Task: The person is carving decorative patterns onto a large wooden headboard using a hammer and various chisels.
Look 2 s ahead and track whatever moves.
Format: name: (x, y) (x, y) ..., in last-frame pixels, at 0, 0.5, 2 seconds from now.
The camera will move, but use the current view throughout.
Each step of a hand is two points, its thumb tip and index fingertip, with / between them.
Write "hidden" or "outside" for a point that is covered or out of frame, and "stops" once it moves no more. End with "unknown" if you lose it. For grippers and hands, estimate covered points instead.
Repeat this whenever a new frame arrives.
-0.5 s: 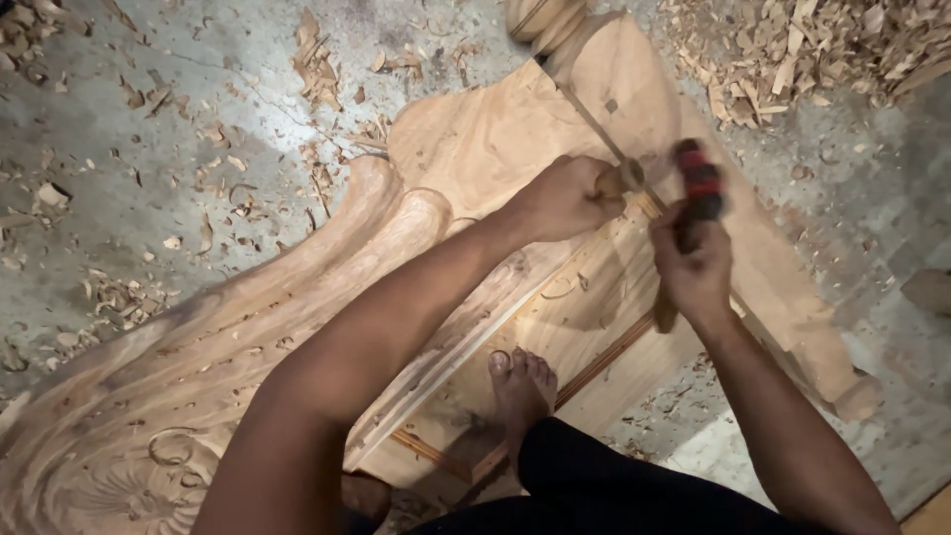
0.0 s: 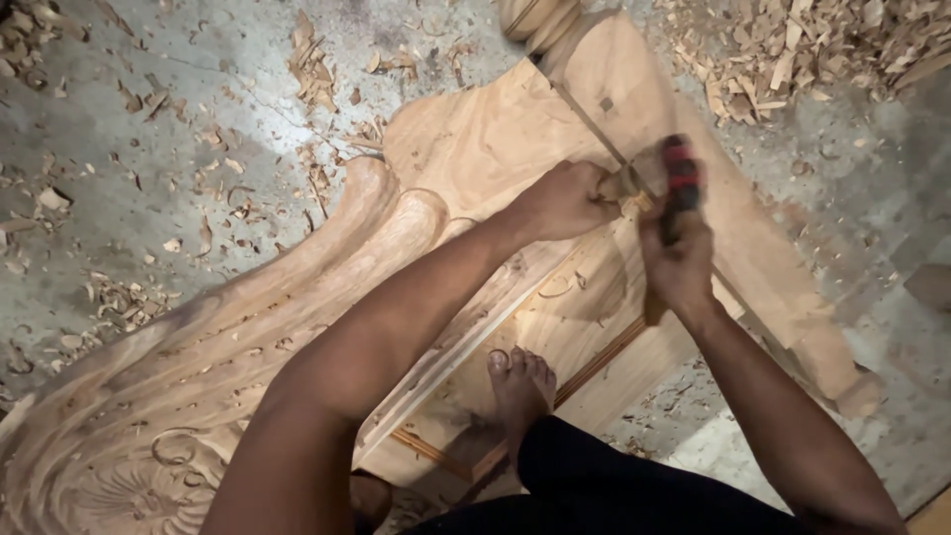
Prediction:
red and black hammer with wooden handle: (675, 208) (669, 196) (568, 235)
wooden-handled chisel: (612, 187) (598, 181) (288, 220)
left hand: (615, 211)/(604, 200) (605, 203)/(594, 194) (213, 193)/(223, 198)
right hand: (645, 214)/(653, 223) (634, 204)/(647, 205) (570, 257)/(579, 235)

